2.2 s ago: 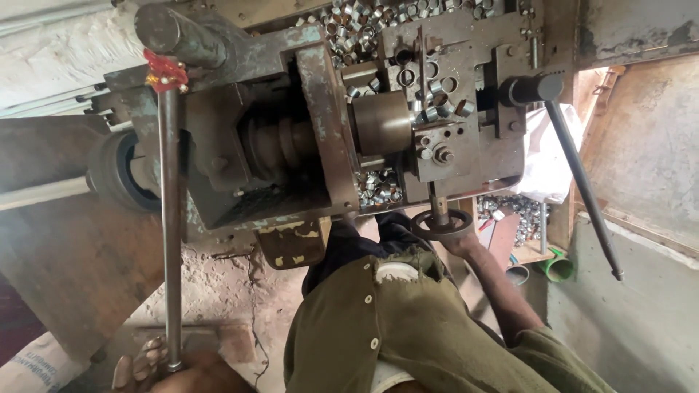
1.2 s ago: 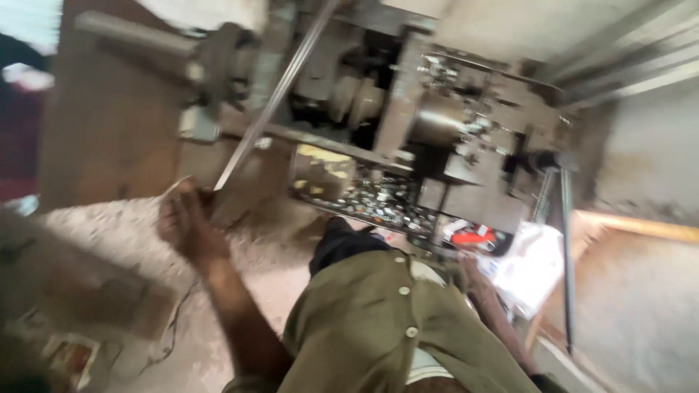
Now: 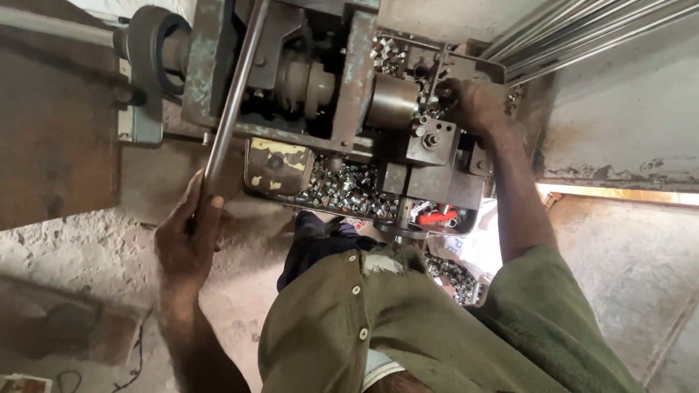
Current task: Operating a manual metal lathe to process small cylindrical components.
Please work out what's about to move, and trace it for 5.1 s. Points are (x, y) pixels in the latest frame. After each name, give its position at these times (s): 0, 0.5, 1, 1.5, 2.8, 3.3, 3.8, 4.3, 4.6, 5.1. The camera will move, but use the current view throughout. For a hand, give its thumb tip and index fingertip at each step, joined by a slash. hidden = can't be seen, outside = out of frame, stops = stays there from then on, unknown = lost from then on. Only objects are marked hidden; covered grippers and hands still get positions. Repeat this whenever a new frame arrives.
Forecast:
long steel lever with red thread: (233, 104) (230, 106) (233, 93) (223, 93) (227, 102) (229, 123) (218, 113) (210, 96) (209, 100) (205, 124)
thin metal hand tool: hidden hidden hidden hidden hidden hidden (422, 271) (420, 281) (419, 287) (418, 296)
left hand: (215, 204)/(199, 172) (212, 209)/(196, 180) (214, 202)/(199, 172) (205, 204)/(187, 178) (211, 212)/(196, 182) (215, 217)/(200, 190) (197, 221)/(190, 211) (172, 210)/(186, 219) (174, 214)/(186, 223) (161, 231)/(171, 236)
right hand: (445, 112)/(440, 91) (426, 113)/(427, 101) (430, 106)/(427, 93) (415, 103)/(411, 94) (432, 96)/(425, 89) (482, 145)/(474, 148) (417, 273)/(414, 264) (407, 302)/(396, 291) (407, 307)/(401, 294) (415, 273)/(406, 280)

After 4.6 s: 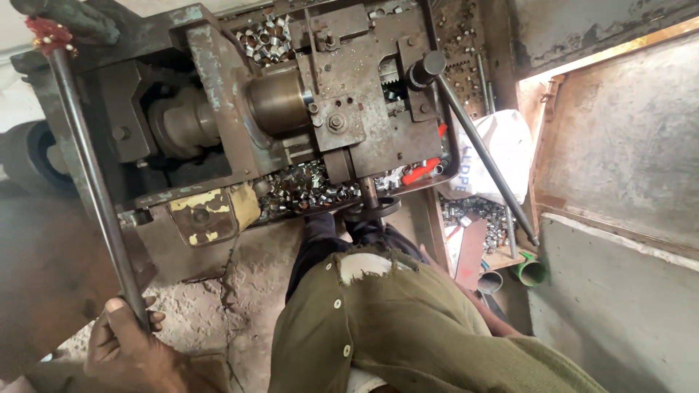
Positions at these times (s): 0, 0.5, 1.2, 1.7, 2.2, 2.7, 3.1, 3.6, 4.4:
long steel lever with red thread: (95, 186) (104, 210) (87, 240) (120, 208) (144, 225) (178, 192) (171, 168) (147, 173) (124, 180)
round metal handwheel: (371, 209) (371, 209) (371, 209) (381, 206) (391, 204) (401, 202) (384, 201) (362, 200) (389, 195)
left hand: (115, 307)/(138, 305) (112, 326)/(129, 323) (101, 355)/(110, 342) (179, 299)/(176, 291) (208, 304)/(199, 293) (229, 282)/(210, 260) (220, 290)/(217, 275) (202, 295)/(190, 276) (35, 370)/(66, 324)
right hand: (423, 266)/(415, 253) (420, 229)/(415, 238) (399, 205)/(397, 205) (383, 198)/(377, 191) (361, 206)/(355, 204) (394, 201)/(393, 196) (386, 196)/(393, 179) (368, 199)/(378, 183) (373, 205)/(380, 194)

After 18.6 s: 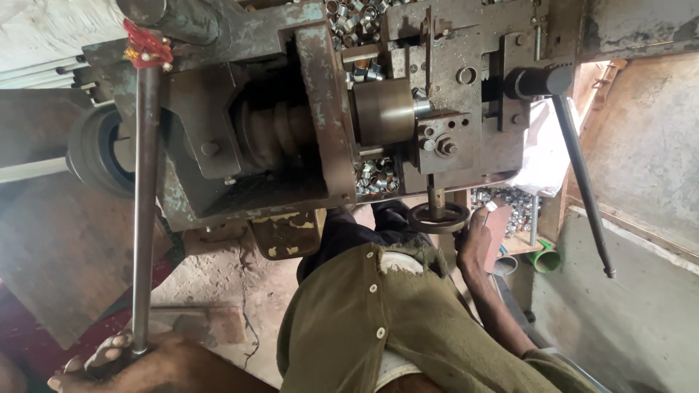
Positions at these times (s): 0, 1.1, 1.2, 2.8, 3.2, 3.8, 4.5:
long steel lever with red thread: (144, 207) (166, 206) (158, 204) hidden hidden (135, 207) (137, 209)
thin metal hand tool: (485, 216) (468, 265) hidden (467, 263) (467, 263) (469, 264) (485, 214)
left hand: (77, 379)/(78, 355) (66, 382)/outside (56, 384)/(60, 373) unknown
right hand: (485, 211)/(463, 234) (437, 222)/(431, 216) (426, 223)/(422, 216) (415, 219)/(418, 210) (424, 233)/(419, 224) (440, 219)/(434, 212) (480, 209)/(449, 223)

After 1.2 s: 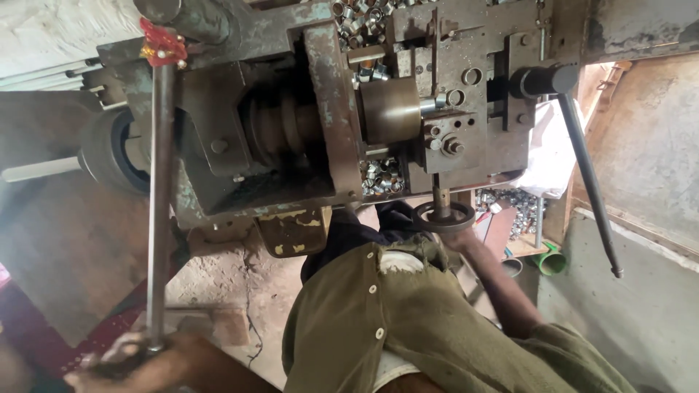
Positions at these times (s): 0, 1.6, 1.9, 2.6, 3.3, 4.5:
long steel lever with red thread: (159, 205) hidden hidden (137, 208) (139, 210) hidden
thin metal hand tool: hidden (467, 266) (468, 266) (469, 267) (486, 217) (466, 269)
right hand: (427, 226)/(423, 219) (415, 222)/(419, 213) (425, 235)/(419, 227) (440, 221)/(434, 214) (480, 211)/(450, 225) (429, 225)/(426, 218)

